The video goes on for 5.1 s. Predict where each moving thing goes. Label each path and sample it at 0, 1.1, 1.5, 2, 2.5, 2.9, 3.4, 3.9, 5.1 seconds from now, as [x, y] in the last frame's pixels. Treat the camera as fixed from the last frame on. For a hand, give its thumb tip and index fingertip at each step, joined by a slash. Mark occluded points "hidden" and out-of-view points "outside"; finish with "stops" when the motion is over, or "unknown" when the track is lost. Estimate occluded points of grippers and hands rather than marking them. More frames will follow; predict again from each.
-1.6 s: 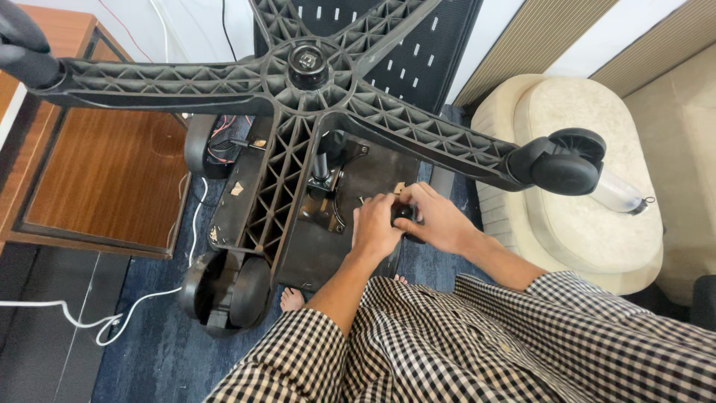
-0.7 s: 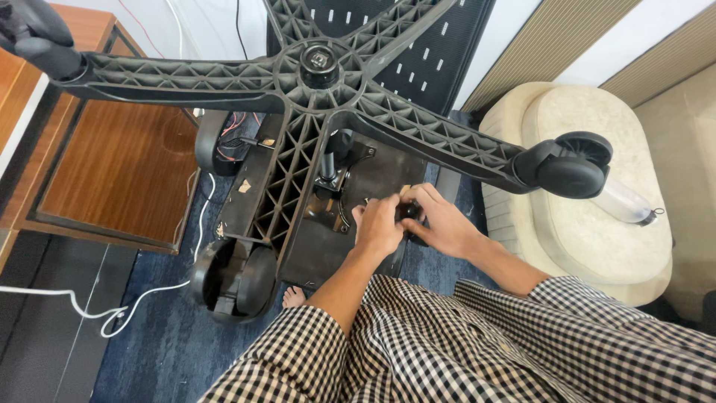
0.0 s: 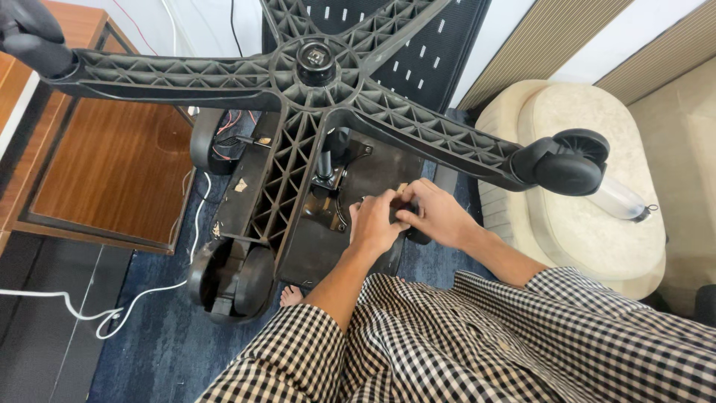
black-handled screwdriver: [401, 208] [405, 209] [406, 210] stops
left hand: [405, 222]/[399, 194] [405, 226]/[400, 196] [409, 229]/[402, 201] [407, 226]/[402, 197] [406, 223]/[401, 201] [406, 222]/[405, 191] [411, 238]/[406, 208] [407, 222]/[394, 191] [408, 232]/[401, 208]
right hand: [401, 218]/[405, 197] [402, 223]/[413, 200] [403, 222]/[416, 202] [407, 226]/[413, 204] [407, 221]/[404, 202] [408, 222]/[405, 201] [402, 232]/[419, 210] [413, 225]/[406, 204] [400, 228]/[416, 207]

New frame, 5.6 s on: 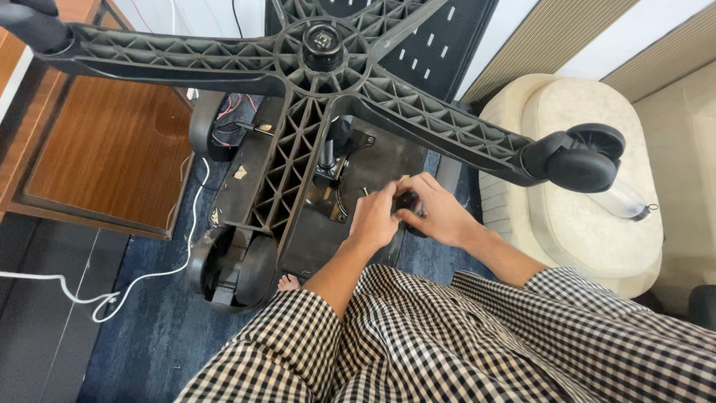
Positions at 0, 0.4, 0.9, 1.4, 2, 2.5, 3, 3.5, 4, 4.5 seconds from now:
black-handled screwdriver: [405, 201] [405, 204] [405, 202] [409, 204] [405, 200] [411, 205] [407, 205] [351, 208] [331, 215] [333, 217]
small metal screw: hidden hidden hidden hidden hidden hidden hidden hidden [368, 198] [374, 213]
left hand: [405, 211]/[399, 188] [398, 215]/[403, 178] [404, 213]/[402, 181] [410, 219]/[401, 189] [402, 210]/[400, 191] [409, 224]/[404, 193] [410, 225]/[401, 202] [355, 196]/[345, 197] [337, 205]/[335, 207] [344, 207]/[336, 209]
right hand: [401, 216]/[401, 192] [396, 219]/[399, 194] [408, 214]/[403, 191] [403, 214]/[407, 194] [408, 214]/[407, 190] [405, 216]/[421, 196] [403, 216]/[403, 195] [401, 215]/[402, 206] [379, 210]/[360, 186] [376, 209]/[371, 205]

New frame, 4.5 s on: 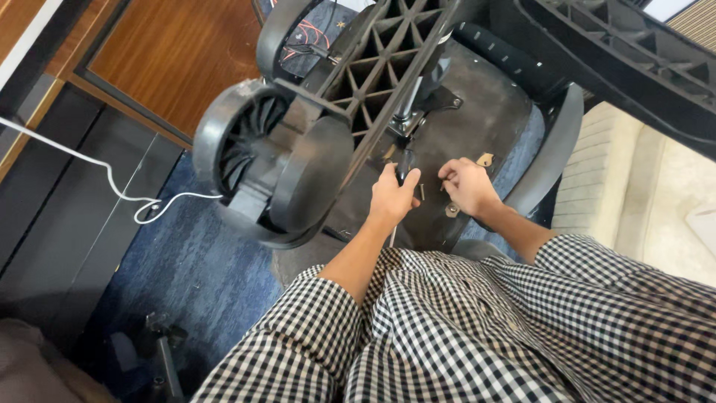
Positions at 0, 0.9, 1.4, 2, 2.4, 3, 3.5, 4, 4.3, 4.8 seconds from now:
black-handled screwdriver: [402, 177] [402, 174] [408, 170] [420, 160] [428, 162] [440, 167] [438, 171] [451, 182] [475, 202] [550, 197]
black wheeled office chair: [409, 103] [409, 103] [409, 103] [409, 103] [409, 103] [419, 103] [408, 102] [405, 94] [415, 101] [425, 110]
small metal screw: [443, 186] [428, 185] [443, 168] hidden hidden hidden hidden hidden hidden hidden
left hand: [418, 171]/[406, 170] [415, 174]/[401, 168] [422, 171]/[406, 160] [432, 171]/[416, 147] [437, 177]/[423, 150] [449, 182]/[434, 154] [448, 184]/[435, 154] [450, 196]/[445, 164] [480, 211]/[479, 189] [466, 212]/[456, 201]
right hand: [447, 182]/[442, 176] [431, 197]/[424, 183] [446, 177]/[443, 164] [482, 153]/[486, 145] [486, 158]/[487, 149] [501, 183]/[501, 179] [478, 217]/[478, 205] [454, 208]/[448, 181] [484, 215]/[463, 213] [535, 202]/[544, 185]

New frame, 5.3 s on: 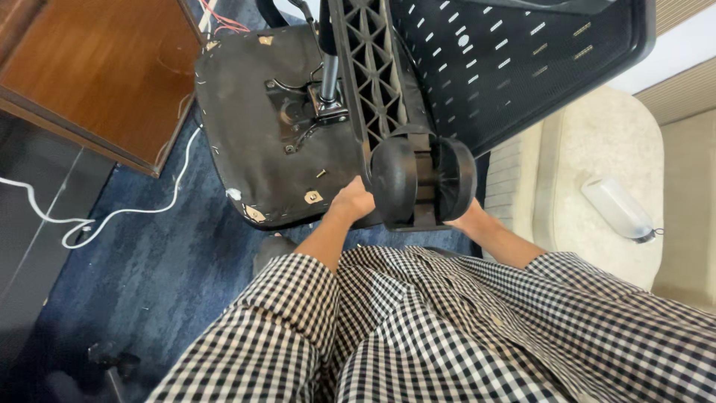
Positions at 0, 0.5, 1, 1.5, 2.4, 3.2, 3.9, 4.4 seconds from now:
left hand: [379, 190]/[365, 181] [375, 199]/[365, 176] [390, 175]/[400, 169] [364, 162]/[387, 162] [384, 174]/[379, 168] [392, 164]/[395, 160] [377, 182]/[373, 177] [384, 176]/[381, 164]
right hand: [423, 205]/[422, 185] [432, 202]/[426, 176] [409, 146]/[410, 158] [407, 172]/[399, 154] [394, 171]/[402, 156] [404, 171]/[406, 153] [397, 170]/[408, 159] [381, 168]/[387, 146]

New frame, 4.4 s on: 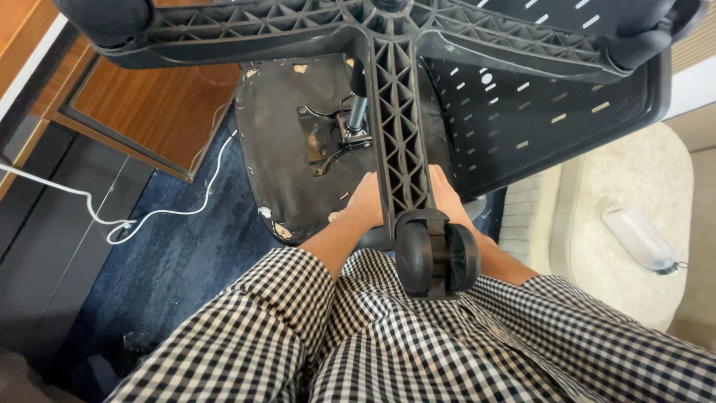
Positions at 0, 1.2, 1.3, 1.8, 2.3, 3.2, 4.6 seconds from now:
black-handled screwdriver: hidden hidden hidden hidden [421, 182] [417, 164] [417, 178]
left hand: [406, 203]/[404, 191] [392, 188]/[392, 185] [394, 190]/[396, 186] [393, 197]/[396, 188] [383, 170]/[393, 169] [409, 185]/[410, 160] [418, 195]/[421, 186]
right hand: [404, 201]/[411, 179] [413, 193]/[419, 175] [414, 191]/[416, 171] [434, 185]/[428, 176] [414, 192]/[419, 175] [410, 174]/[411, 153] [426, 186]/[429, 173]

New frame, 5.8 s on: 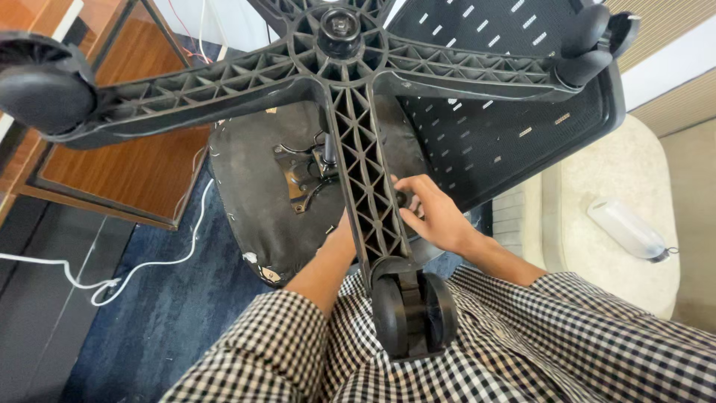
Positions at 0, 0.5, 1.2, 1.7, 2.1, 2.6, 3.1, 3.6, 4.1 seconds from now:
left hand: [377, 194]/[390, 185] [377, 210]/[378, 205] [371, 227]/[373, 216] [379, 237]/[380, 214] [402, 217]/[405, 184] [402, 216]/[404, 194] [408, 217]/[410, 196] [400, 205]/[402, 186] [412, 219]/[401, 177]
right hand: [402, 212]/[399, 187] [404, 214]/[396, 192] [408, 215]/[406, 193] [405, 209]/[400, 189] [398, 214]/[394, 195] [401, 211]/[400, 194] [400, 216]/[406, 200] [400, 209]/[400, 188] [403, 210]/[402, 196]

